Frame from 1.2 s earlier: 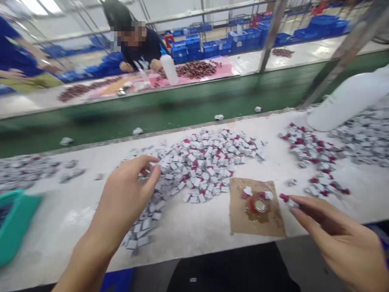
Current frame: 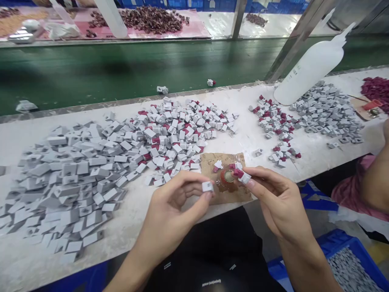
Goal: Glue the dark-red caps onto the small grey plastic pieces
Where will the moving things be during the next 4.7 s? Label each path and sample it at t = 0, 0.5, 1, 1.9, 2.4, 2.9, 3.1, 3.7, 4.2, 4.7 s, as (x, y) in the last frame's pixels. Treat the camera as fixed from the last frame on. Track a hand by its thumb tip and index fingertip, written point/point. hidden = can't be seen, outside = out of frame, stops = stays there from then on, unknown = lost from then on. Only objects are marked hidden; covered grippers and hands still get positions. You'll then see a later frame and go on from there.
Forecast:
small grey plastic block: (207, 187) (230, 176) (179, 112) (161, 88) (155, 78) stops
grey piece with dark-red cap: (242, 176) (246, 179) (186, 111) (87, 99) (51, 94) stops
small grey plastic block: hidden hidden hidden hidden hidden (93, 152) (117, 167) (163, 202) (213, 179) (232, 176)
grey piece with dark-red cap: (211, 83) (211, 83) (211, 83) (236, 122) (248, 151) (260, 181) (253, 181) (235, 180) (244, 178) (242, 179)
left hand: (210, 192)/(211, 185) (234, 181)/(238, 176) (195, 128)/(195, 123) unknown
right hand: (244, 179)/(242, 172) (242, 181)/(240, 174) (200, 119)/(197, 112) (235, 127)/(234, 126) unknown

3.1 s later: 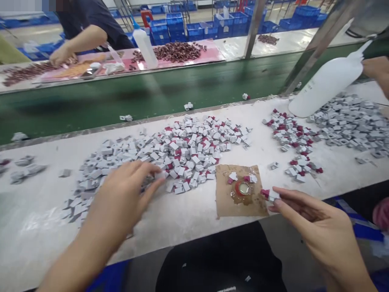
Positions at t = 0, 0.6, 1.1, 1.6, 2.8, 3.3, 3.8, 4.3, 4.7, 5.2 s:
small grey plastic block: (161, 175) (187, 207) (231, 190) (249, 188) hidden (189, 103) stops
grey piece with dark-red cap: (270, 195) (252, 192) (261, 190) (258, 191) hidden (192, 102) stops
small grey plastic block: hidden hidden hidden hidden hidden hidden (130, 131) (196, 212) (197, 212) (235, 189)
grey piece with dark-red cap: (246, 97) (246, 97) (246, 97) (246, 97) (236, 106) (240, 127) (246, 155) (253, 191) (252, 192) (264, 190)
left hand: (164, 179)/(160, 179) (185, 214)/(189, 203) (234, 196)/(232, 190) (256, 194)/(256, 189) unknown
right hand: (272, 201)/(275, 191) (257, 197)/(254, 189) (262, 193)/(258, 183) (260, 194)/(256, 185) (236, 110)/(230, 109) unknown

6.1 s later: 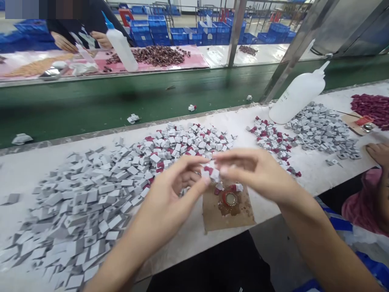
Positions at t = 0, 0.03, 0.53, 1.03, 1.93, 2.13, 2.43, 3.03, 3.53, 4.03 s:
small grey plastic block: (205, 173) (197, 164) (182, 103) (179, 106) (163, 120) stops
grey piece with dark-red cap: (213, 173) (203, 162) (184, 102) (181, 105) (167, 119) stops
small grey plastic block: hidden hidden hidden hidden hidden (95, 212) (108, 202) (184, 221) (231, 198) (234, 198)
grey piece with dark-red cap: (192, 108) (192, 108) (194, 101) (239, 104) (245, 170) (246, 186) (248, 210) (239, 206) (248, 200) (245, 203)
left hand: (211, 175)/(212, 167) (203, 166)/(204, 158) (186, 104)/(182, 102) (206, 101)/(202, 97) (127, 215)/(123, 207) (107, 204)/(97, 204) (114, 207)/(108, 203) (182, 226)/(186, 217) (236, 202)/(234, 195) (237, 200)/(240, 197)
right hand: (214, 168)/(206, 156) (212, 150)/(203, 141) (188, 103)/(187, 101) (239, 107)/(238, 105) unknown

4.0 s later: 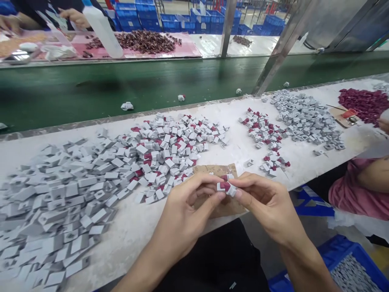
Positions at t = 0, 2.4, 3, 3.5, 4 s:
small grey plastic block: (221, 187) (147, 110) stops
grey piece with dark-red cap: (229, 188) (151, 109) stops
small grey plastic block: hidden (20, 203) (166, 218) (183, 209) (217, 189)
grey piece with dark-red cap: (181, 98) (240, 191) (224, 196) (224, 194) (231, 189)
left hand: (225, 189)/(228, 186) (70, 199)/(64, 195) (170, 224)/(174, 214) (185, 213)/(182, 209) (228, 193)/(226, 184)
right hand: (229, 190)/(227, 185) (244, 195)/(245, 187) (232, 198)/(229, 190) (233, 196)/(227, 191) (235, 191)/(231, 182)

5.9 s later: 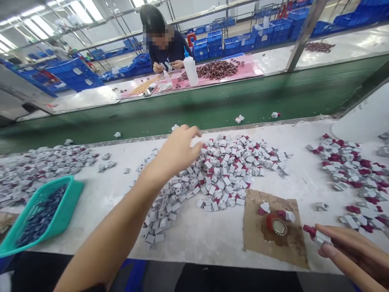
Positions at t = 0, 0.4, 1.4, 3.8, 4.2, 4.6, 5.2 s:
small grey plastic block: hidden (174, 160) (232, 222) (244, 117) (239, 133) stops
grey piece with dark-red cap: (295, 178) (310, 238) (295, 233) (247, 117) (239, 126) stops
small grey plastic block: hidden hidden hidden hidden hidden (191, 170) (228, 225)
grey piece with dark-red cap: (276, 115) (276, 115) (276, 115) hidden hidden (307, 236) (293, 232)
left hand: (204, 142)/(204, 138) (179, 156)/(173, 158) (223, 226)/(223, 219) (250, 121)/(246, 115) (187, 163)/(186, 160) (198, 177)/(193, 174) (223, 234)/(228, 223)

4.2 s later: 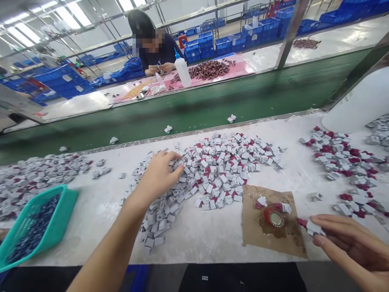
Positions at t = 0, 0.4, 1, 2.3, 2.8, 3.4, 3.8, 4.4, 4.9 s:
small grey plastic block: hidden (186, 170) (226, 223) (283, 196) (247, 112) (232, 124) stops
grey piece with dark-red cap: hidden (300, 225) (286, 223) (297, 201) (250, 111) (235, 123) stops
small grey plastic block: hidden hidden hidden hidden hidden hidden (188, 195) (202, 218) (207, 219)
grey piece with dark-red cap: hidden hidden hidden hidden (325, 157) (324, 163) (312, 210) (285, 226) (299, 225)
left hand: (182, 163)/(181, 161) (193, 176)/(189, 174) (222, 232)/(226, 221) (295, 201)/(291, 198) (251, 112)/(245, 114) (219, 151)/(217, 143) (187, 202)/(187, 195) (202, 223)/(202, 222) (212, 223)/(209, 217)

